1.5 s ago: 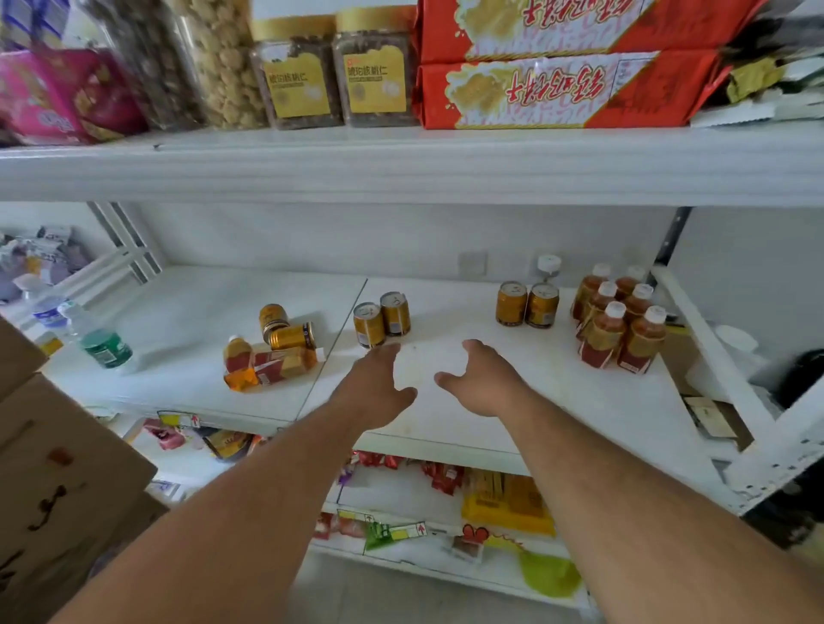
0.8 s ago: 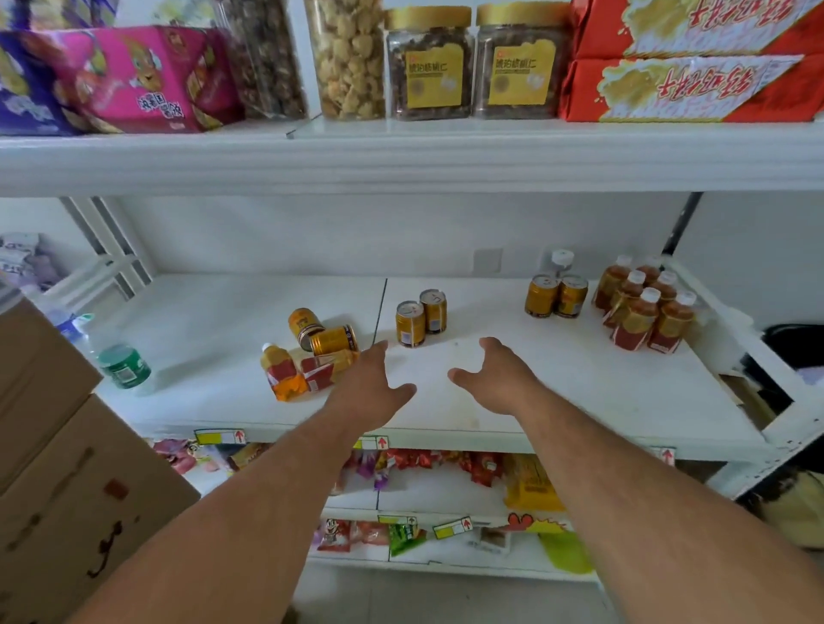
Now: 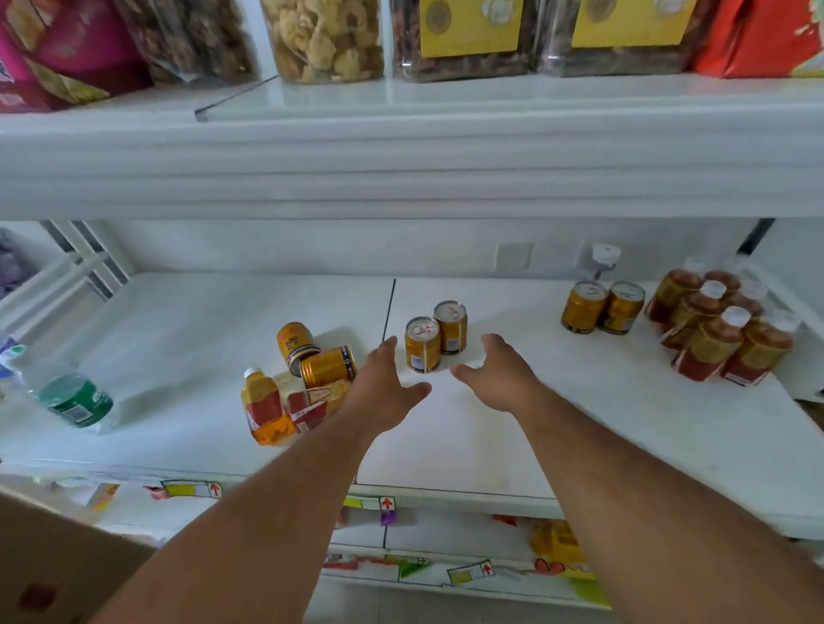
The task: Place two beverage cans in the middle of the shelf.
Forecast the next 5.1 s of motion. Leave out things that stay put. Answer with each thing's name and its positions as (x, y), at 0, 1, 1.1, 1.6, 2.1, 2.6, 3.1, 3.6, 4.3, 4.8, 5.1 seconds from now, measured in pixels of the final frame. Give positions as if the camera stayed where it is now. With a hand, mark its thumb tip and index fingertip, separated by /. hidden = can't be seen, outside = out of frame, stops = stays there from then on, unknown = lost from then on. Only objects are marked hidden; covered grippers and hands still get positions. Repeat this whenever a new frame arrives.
gold beverage can: (422, 345) (423, 336) (421, 334) (427, 322) (471, 376) (500, 446) (587, 467) (656, 422) (624, 350) (601, 333) (597, 327)
gold beverage can: (451, 327) (450, 323) (450, 322) (488, 323) (552, 384) (601, 474) (686, 491) (752, 437) (685, 359) (641, 335) (635, 327)
left hand: (428, 380)/(390, 332) (434, 359)/(420, 332) (432, 357)/(417, 329) (442, 351)/(423, 314) (490, 424)/(471, 369) (536, 506)/(498, 427) (634, 531)/(579, 447) (708, 472)/(654, 404) (654, 380)/(627, 337) (627, 358)/(608, 325) (622, 352)/(601, 318)
right hand: (457, 364)/(483, 340) (442, 349)/(451, 317) (440, 347)/(456, 317) (466, 340)/(500, 313) (532, 408)/(569, 369) (572, 503)/(627, 457) (662, 524)/(718, 468) (738, 464)/(768, 414) (669, 374)/(698, 344) (630, 351)/(651, 327) (622, 344)/(644, 322)

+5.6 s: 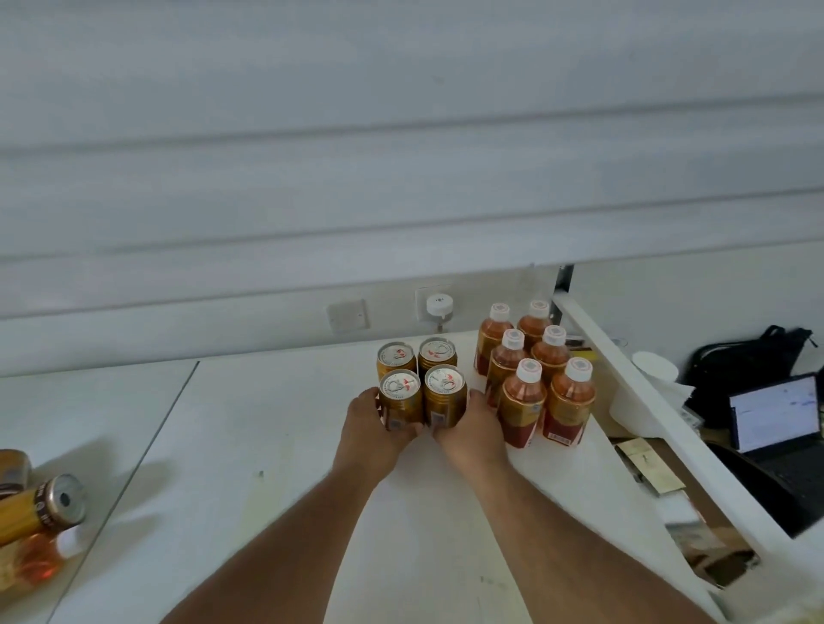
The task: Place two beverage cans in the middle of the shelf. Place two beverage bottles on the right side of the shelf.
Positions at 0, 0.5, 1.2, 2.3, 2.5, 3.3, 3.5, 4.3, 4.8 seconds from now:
amber tea bottle with white cap: (28, 561) (28, 561) (28, 561) (28, 561) (28, 561) (10, 580) outside outside outside
left hand: (422, 426)/(396, 397) (360, 476)/(334, 414) outside outside outside outside outside outside outside
right hand: (431, 422)/(458, 392) (389, 472)/(429, 430) outside outside outside outside outside outside outside

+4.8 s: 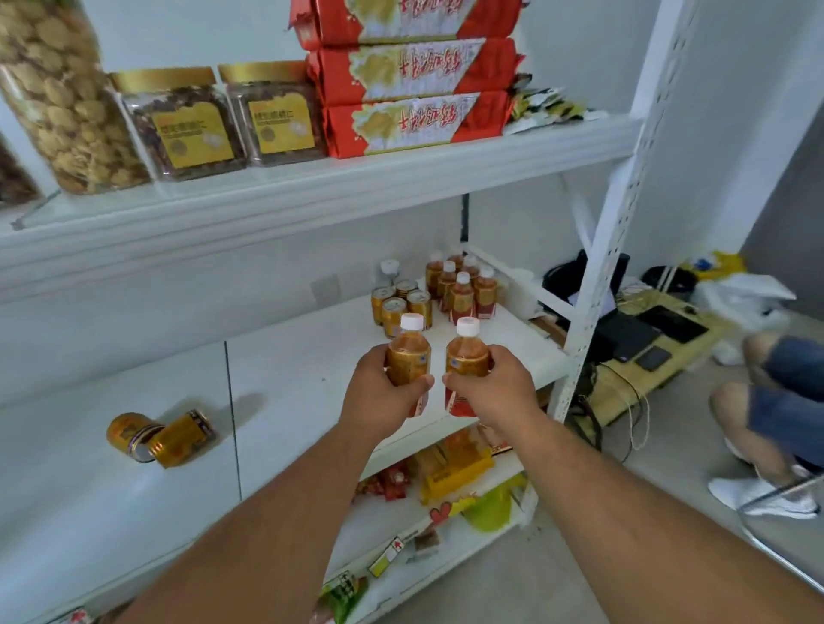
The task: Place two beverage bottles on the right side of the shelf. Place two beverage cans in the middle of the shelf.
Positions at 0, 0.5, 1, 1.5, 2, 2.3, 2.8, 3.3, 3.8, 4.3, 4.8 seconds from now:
amber tea bottle with white cap: (408, 364) (492, 341) (499, 327) (489, 309) (476, 312) stops
amber tea bottle with white cap: (466, 367) (546, 336) (545, 320) (524, 302) (506, 303) (501, 303) stops
left hand: (430, 374)/(404, 346) (520, 350)/(487, 323) (525, 331)/(494, 311) (511, 313)/(487, 297) (499, 315)/(474, 302) (501, 315)/(474, 302) (496, 321)/(467, 309) (492, 325)/(453, 307) (465, 399)/(408, 385) (368, 499)/(291, 491) (257, 540)/(183, 530)
right hand: (444, 372)/(467, 356) (534, 343)/(547, 324) (538, 326)/(547, 307) (516, 308)/(524, 291) (503, 303)/(506, 294) (496, 307)/(503, 295) (503, 315)/(510, 306) (515, 313)/(515, 308) (483, 363)/(459, 332) (397, 464)/(370, 410) (296, 503)/(286, 442)

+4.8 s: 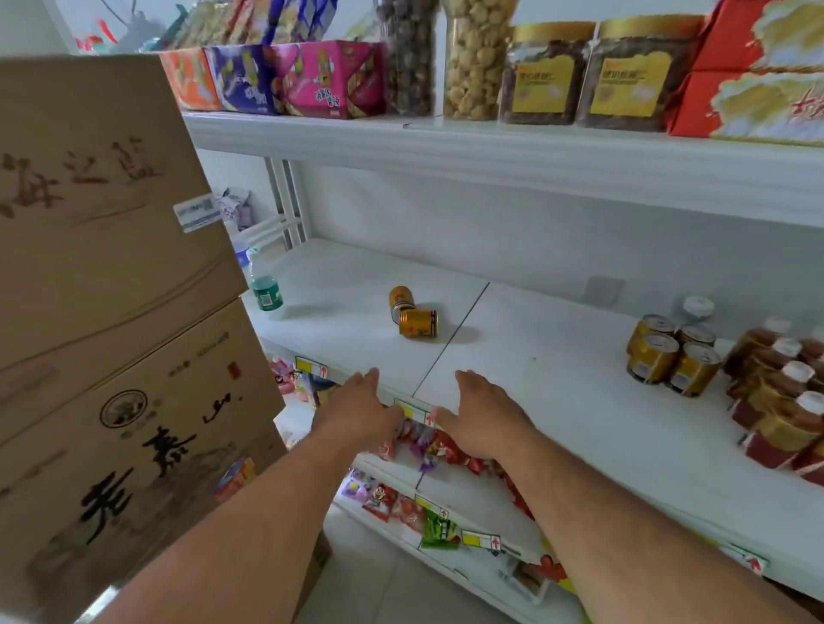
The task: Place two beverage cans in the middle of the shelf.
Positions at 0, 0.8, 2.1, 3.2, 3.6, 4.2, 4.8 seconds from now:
gold beverage can: (402, 302) (402, 302) (412, 287) (534, 388) (625, 410) (669, 409) (658, 389)
gold beverage can: (418, 323) (418, 323) (461, 313) (612, 424) (723, 454) (757, 448) (721, 412)
left hand: (398, 403)/(374, 363) (397, 308)/(372, 298) (419, 291)/(409, 275) (539, 408)/(534, 365) (652, 441)/(624, 385) (703, 434)/(670, 383) (686, 412)/(663, 371)
right hand: (433, 406)/(459, 365) (415, 334)/(438, 320) (434, 312)/(460, 303) (572, 410)/(623, 411) (691, 448)/(756, 439) (735, 444)/(787, 430) (702, 414)/(740, 400)

